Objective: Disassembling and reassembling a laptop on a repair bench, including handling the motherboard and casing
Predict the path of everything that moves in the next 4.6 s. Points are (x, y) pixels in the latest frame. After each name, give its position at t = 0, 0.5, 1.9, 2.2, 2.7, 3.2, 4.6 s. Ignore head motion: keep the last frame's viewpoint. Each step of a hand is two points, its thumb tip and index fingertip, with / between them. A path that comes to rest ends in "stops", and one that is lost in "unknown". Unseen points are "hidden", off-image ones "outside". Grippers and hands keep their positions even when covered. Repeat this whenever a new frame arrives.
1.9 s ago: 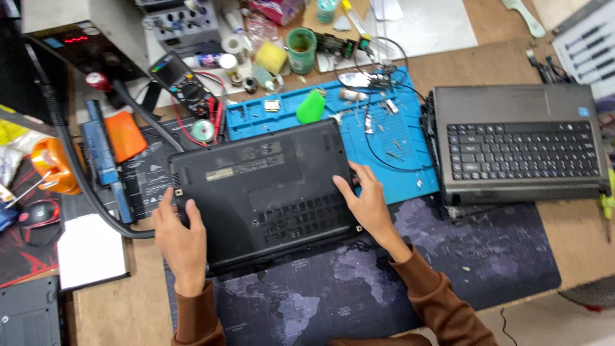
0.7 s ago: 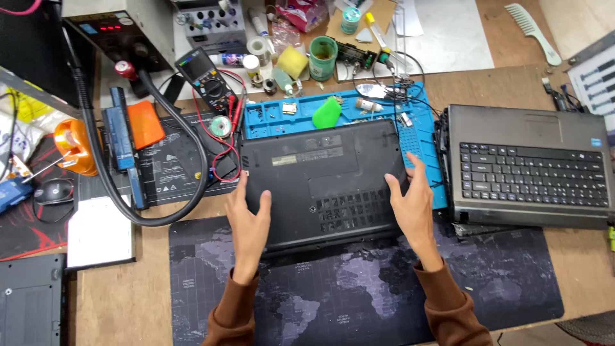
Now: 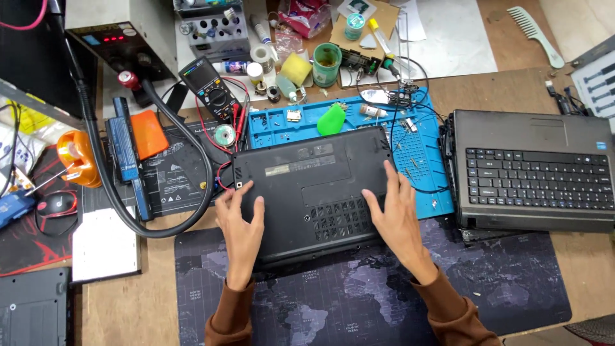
gray laptop with keyboard: (534, 172) (534, 172) (532, 173) (525, 174) (528, 160) (528, 150) (519, 143)
left hand: (261, 201)/(253, 185) (235, 137)/(239, 129) (481, 191)/(445, 181) (484, 191)/(445, 180) (467, 145)/(464, 148) (457, 103)/(451, 97) (439, 158)/(448, 151)
right hand: (365, 193)/(386, 162) (289, 203)/(283, 179) outside/(608, 206) (607, 179)/(605, 211) (599, 195)/(585, 228) (583, 204)/(559, 213) (578, 191)/outside

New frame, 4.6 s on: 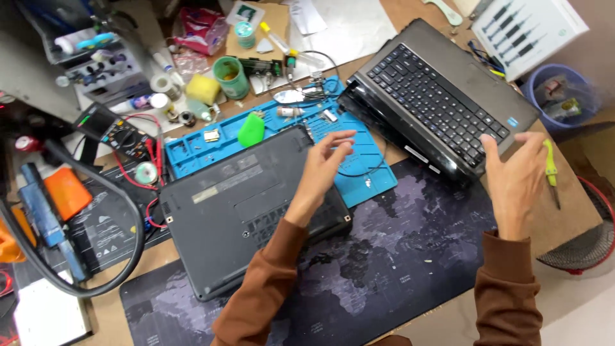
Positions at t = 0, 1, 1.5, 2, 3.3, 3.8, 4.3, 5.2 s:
dark blue precision screwdriver: hidden hidden hidden hidden (210, 191) (234, 213) (227, 214) (205, 225)
left hand: (348, 142)/(357, 133) (132, 166)/(137, 156) (130, 168)/(138, 160) (124, 169)/(133, 159) (167, 207)/(178, 200) (223, 222)/(232, 211) (233, 224)/(238, 213) (226, 224)/(237, 208)
right hand: (485, 139)/(518, 140) (146, 121)/(131, 110) (109, 70)/(98, 76) (78, 81)/(76, 83) (216, 179)/(221, 160) (239, 209)/(243, 197) (229, 213)/(232, 202) (204, 223)/(199, 219)

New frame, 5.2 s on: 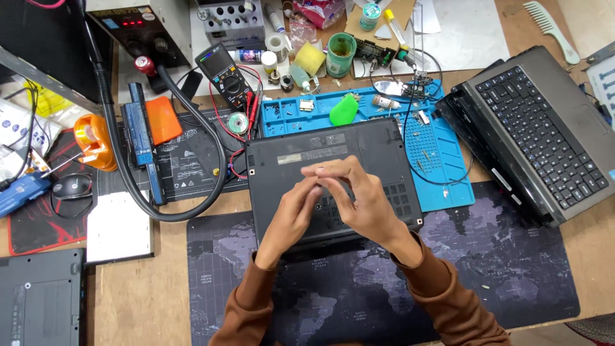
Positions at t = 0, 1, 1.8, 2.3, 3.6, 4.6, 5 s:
black upside-down laptop with vent grille: (332, 186) (332, 186) (332, 186) (332, 186) (332, 186) (325, 202) (327, 203)
dark blue precision screwdriver: (321, 183) (322, 182) (327, 177) (325, 187) (380, 159) (408, 179) (371, 123)
left hand: (319, 190)/(333, 178) (329, 193)/(321, 185) (320, 185)/(322, 181) (332, 195)/(317, 190) (322, 194)/(318, 194) (267, 197)/(263, 202) (296, 172)/(291, 174)
right hand: (320, 180)/(317, 175) (316, 190)/(323, 187) (320, 190)/(328, 174) (316, 197)/(326, 183) (372, 166)/(401, 144) (388, 181)/(407, 181) (357, 137)/(368, 119)

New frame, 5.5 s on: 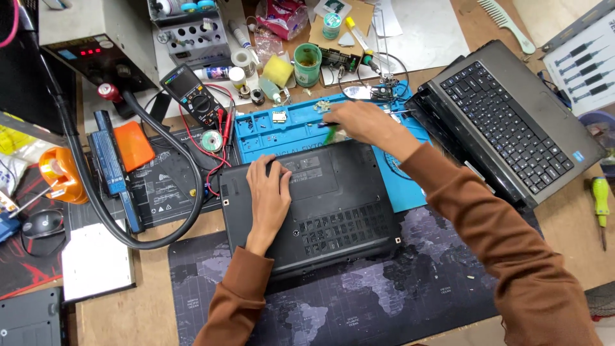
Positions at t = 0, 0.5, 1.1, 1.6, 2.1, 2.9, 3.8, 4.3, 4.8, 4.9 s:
dark blue precision screwdriver: (332, 124) (342, 106) (342, 97) (345, 145) (343, 148) (356, 157) (340, 156) (362, 153) (363, 153) (358, 151)
green plastic pry pick: (332, 134) (359, 121) (369, 118) stops
right hand: (342, 125)/(328, 124) (370, 115)/(363, 106) (332, 105)/(334, 103) (340, 149)/(341, 148) (341, 150)/(340, 149) (350, 151)/(350, 151) (332, 153)/(333, 155) (352, 147)/(355, 150) (357, 145)/(360, 149) (346, 148)/(349, 149)

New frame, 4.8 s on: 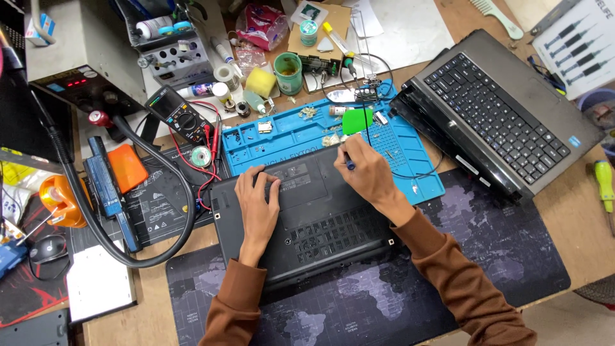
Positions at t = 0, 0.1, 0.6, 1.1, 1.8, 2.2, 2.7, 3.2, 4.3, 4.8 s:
dark blue precision screwdriver: (347, 158) (341, 156) (360, 143) (371, 140) (369, 144) (365, 139) (351, 116) (357, 102) stops
left hand: (277, 180)/(275, 186) (278, 178)/(274, 183) (292, 142)/(293, 142) (302, 116)/(304, 117) (297, 107)/(298, 107) (296, 110)/(297, 109) (298, 113)/(298, 111) (301, 116)/(301, 114) (302, 118)/(305, 124) (302, 118)/(307, 119)
right hand: (340, 150)/(343, 154) (329, 153)/(332, 154) (350, 136)/(353, 139) (358, 132)/(356, 134) (359, 141)/(357, 138) (356, 134)/(356, 133) (344, 109)/(346, 111) (354, 98)/(353, 101) (351, 102)/(351, 105) (350, 102)/(350, 104)

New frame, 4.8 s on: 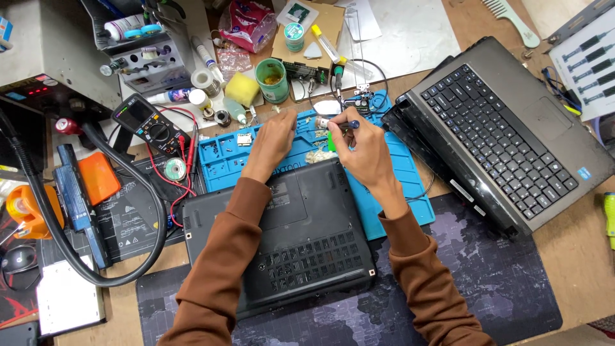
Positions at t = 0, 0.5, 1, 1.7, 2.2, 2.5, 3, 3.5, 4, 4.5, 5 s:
dark blue precision screwdriver: (341, 127) (341, 125) (344, 124) (344, 125) (342, 126) (342, 125) (337, 127) (246, 181) (65, 315) outside outside
left hand: (288, 129)/(292, 131) (290, 129)/(294, 131) (293, 125)/(294, 124) (279, 128)/(281, 125) (283, 125)/(290, 127) (277, 122)/(285, 122) (290, 139)/(296, 141) (197, 185)/(202, 189) (25, 315)/(48, 326) outside outside
right hand: (331, 124)/(332, 125) (332, 123)/(333, 125) (335, 122)/(334, 124) (333, 124)/(334, 125) (331, 124)/(332, 126) (331, 124)/(332, 126) (327, 124)/(326, 125) (252, 179)/(251, 174) (32, 307)/(50, 315) outside outside

